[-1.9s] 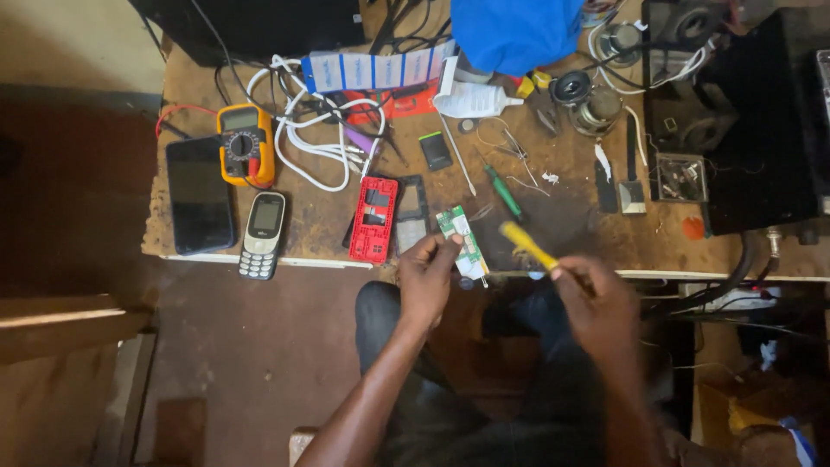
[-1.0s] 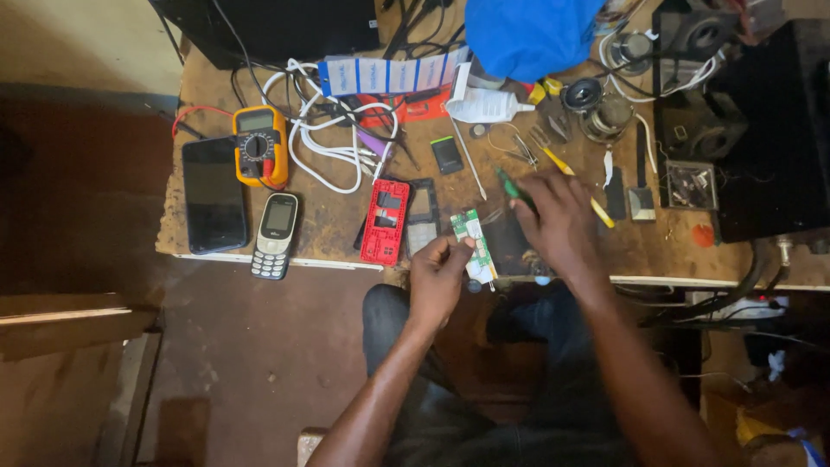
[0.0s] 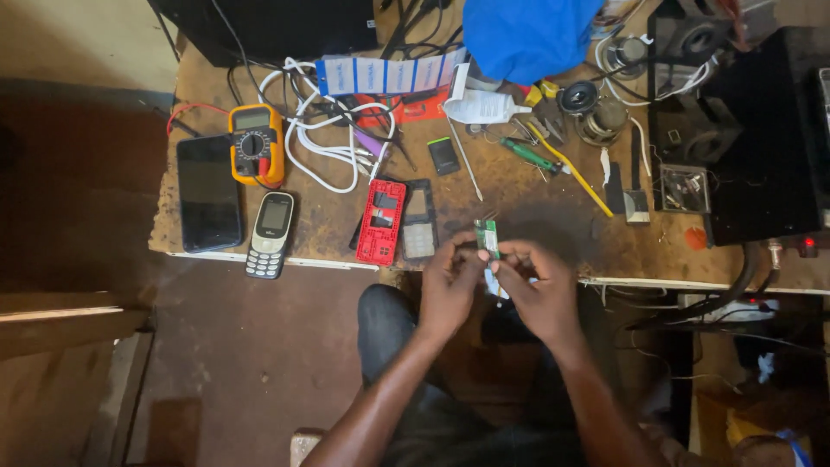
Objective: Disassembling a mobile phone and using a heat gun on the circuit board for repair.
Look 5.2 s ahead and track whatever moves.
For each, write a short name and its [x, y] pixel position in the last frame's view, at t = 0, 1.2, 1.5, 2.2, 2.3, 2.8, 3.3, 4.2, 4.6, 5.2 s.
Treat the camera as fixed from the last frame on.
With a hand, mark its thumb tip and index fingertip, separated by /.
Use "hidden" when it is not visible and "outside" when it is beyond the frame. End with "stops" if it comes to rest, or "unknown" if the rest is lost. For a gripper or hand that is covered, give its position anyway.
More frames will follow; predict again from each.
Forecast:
green phone circuit board: [490, 254] [493, 264] [490, 264] [489, 268] [488, 269] [484, 266] [485, 265] [476, 269] [474, 269] [469, 288]
white keypad membrane: hidden [494, 250] [490, 250] [489, 254] [489, 256] [489, 265] [487, 265] [496, 277] [500, 279] [427, 219]
left hand: [484, 253]/[477, 235] [501, 259]/[508, 262] [490, 256]/[499, 266] [492, 252]/[499, 261] [494, 258]/[499, 265] [487, 266]/[502, 252] [482, 255]/[495, 255] [473, 248]/[493, 254] [470, 243]/[489, 248] [468, 252]/[482, 261]
right hand: [492, 266]/[500, 250] [514, 246]/[513, 236] [506, 251]/[508, 250] [499, 265]/[505, 239] [497, 262]/[497, 240] [503, 262]/[497, 258] [500, 263]/[495, 259] [497, 276]/[494, 280] [498, 278]/[495, 271] [442, 221]/[435, 215]

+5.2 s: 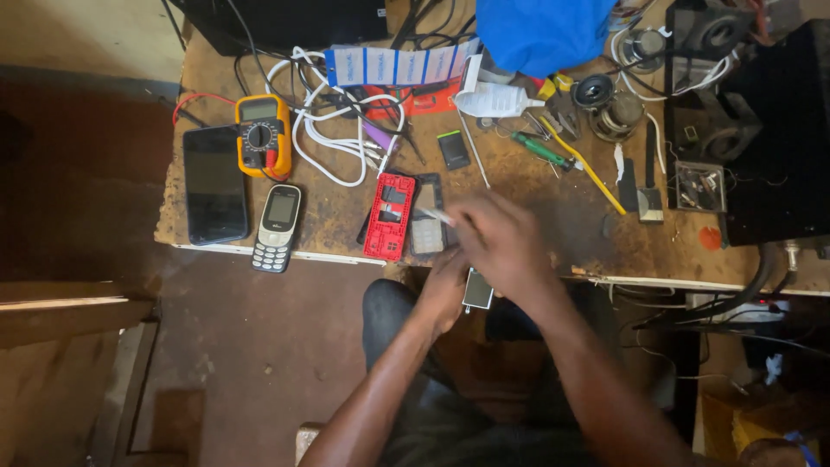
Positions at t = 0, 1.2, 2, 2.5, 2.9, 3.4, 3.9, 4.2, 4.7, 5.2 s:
green phone circuit board: [477, 285] [506, 268] [488, 255] [492, 258] [491, 256] [492, 260] [495, 266] [496, 266] [504, 269] [503, 270]
white keypad membrane: [437, 215] [401, 207] stops
left hand: [476, 249]/[491, 259] [502, 254]/[511, 258] [478, 247]/[513, 246] [485, 257]/[515, 250] [484, 258]/[509, 241] [488, 265]/[498, 247] [491, 272]/[500, 252] [491, 274]/[499, 254] [505, 290]/[505, 263] [507, 283]/[512, 256]
right hand: [453, 218]/[445, 211] [516, 247]/[517, 232] [515, 242]/[512, 224] [516, 249]/[519, 236] [512, 254]/[509, 241] [507, 254]/[511, 248] [516, 247]/[512, 245] [518, 249]/[515, 242] [523, 255]/[525, 245] [523, 257]/[530, 247]

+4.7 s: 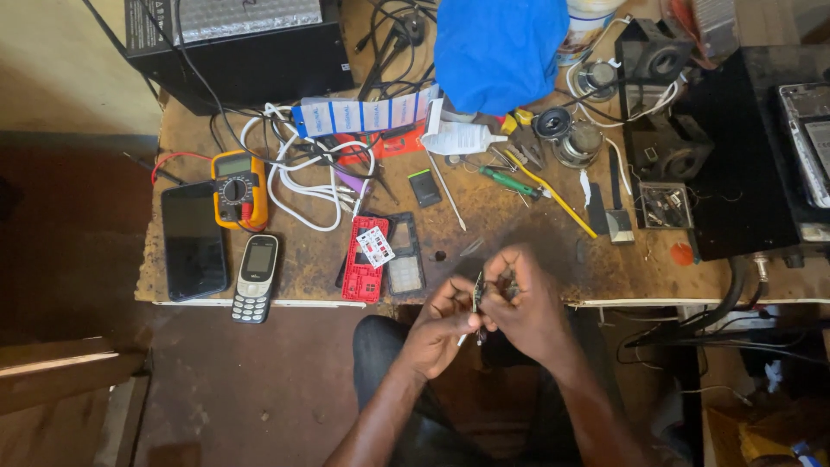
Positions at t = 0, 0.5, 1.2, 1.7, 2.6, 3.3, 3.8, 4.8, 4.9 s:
green phone circuit board: [476, 301] [476, 302] [474, 299] [474, 297] [465, 290] [476, 277] [470, 281] stops
left hand: [479, 322]/[478, 294] [480, 315]/[484, 286] [473, 309]/[479, 283] [477, 304]/[488, 280] [461, 293]/[476, 273] [479, 281]/[491, 272] [468, 276]/[483, 294] [465, 274]/[482, 273] [466, 274]/[483, 273]
right hand: [492, 287]/[493, 276] [495, 287]/[500, 277] [494, 276]/[489, 276] [488, 275]/[492, 283] [483, 273]/[480, 260] [484, 267]/[488, 266] [480, 269]/[481, 272] [495, 279]/[476, 276] [495, 279]/[476, 278]

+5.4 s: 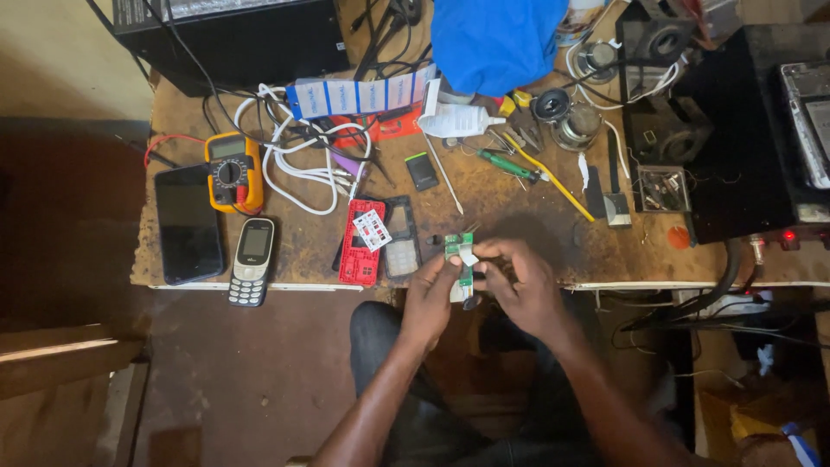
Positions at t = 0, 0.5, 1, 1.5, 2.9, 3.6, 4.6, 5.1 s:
green phone circuit board: [460, 266] [461, 269] [456, 265] [453, 296] [460, 246] stops
small white sticker: [468, 257] [466, 256] [474, 257] [393, 239] hidden hidden hidden [357, 259]
left hand: [461, 257]/[476, 250] [460, 258]/[477, 254] [453, 255]/[468, 245] [441, 265]/[462, 261] [449, 260]/[462, 253] [451, 259]/[461, 251] [457, 257]/[460, 251] [458, 256]/[458, 251]
right hand: [480, 268]/[481, 253] [477, 263]/[466, 258] [486, 265]/[474, 260] [416, 246]/[390, 237] [367, 261]/[378, 263] [362, 262]/[374, 264] [366, 261]/[380, 261] [367, 261]/[360, 253]

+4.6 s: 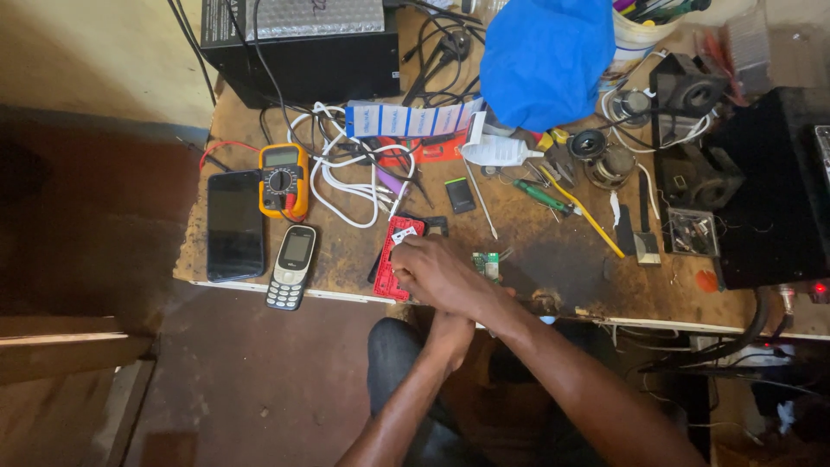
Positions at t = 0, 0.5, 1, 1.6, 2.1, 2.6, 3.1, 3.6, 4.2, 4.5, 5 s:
green phone circuit board: [486, 269] [489, 268] [470, 283] [484, 286] [487, 289] [489, 287] [515, 274] [521, 251] [516, 256] stops
left hand: [487, 279]/[490, 274] [489, 278]/[488, 274] [467, 276]/[482, 268] [483, 285]/[490, 276] [483, 286]/[493, 279] [485, 284]/[493, 279] [512, 271]/[518, 268] [510, 252]/[506, 241] [506, 275]/[500, 243] [506, 271]/[497, 241] [528, 283]/[520, 263]
right hand: [401, 275]/[415, 276] [403, 275]/[397, 266] [530, 242]/[520, 235] [581, 246]/[583, 241] [511, 247]/[493, 239] [524, 244]/[510, 232] [534, 270]/[516, 235] [539, 265]/[532, 233] [567, 256]/[559, 238] [624, 258]/[618, 247] [580, 262]/[582, 266]

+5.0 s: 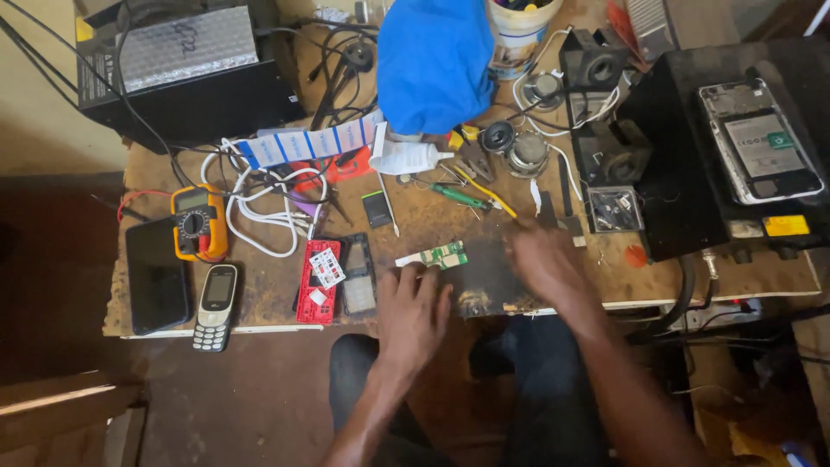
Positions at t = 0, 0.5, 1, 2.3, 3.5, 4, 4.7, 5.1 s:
blue cloth: [436, 66] [436, 66] [435, 56] [436, 91] stops
small translucent plastic bottle: hidden hidden hidden [411, 229] [428, 293] [429, 293] [432, 294] [424, 292]
left hand: [448, 290]/[438, 271] [455, 275]/[444, 255] [423, 136]/[405, 113] [427, 246]/[383, 201] [438, 318]/[409, 300] [437, 320]/[411, 302] [441, 317]/[415, 304] [436, 313]/[409, 289]
right hand: [512, 258]/[516, 261] [493, 259]/[493, 259] [490, 264]/[489, 260] [494, 260]/[492, 255] [438, 321]/[430, 310] [433, 325]/[428, 314] [435, 319]/[430, 312] [469, 317]/[466, 306]

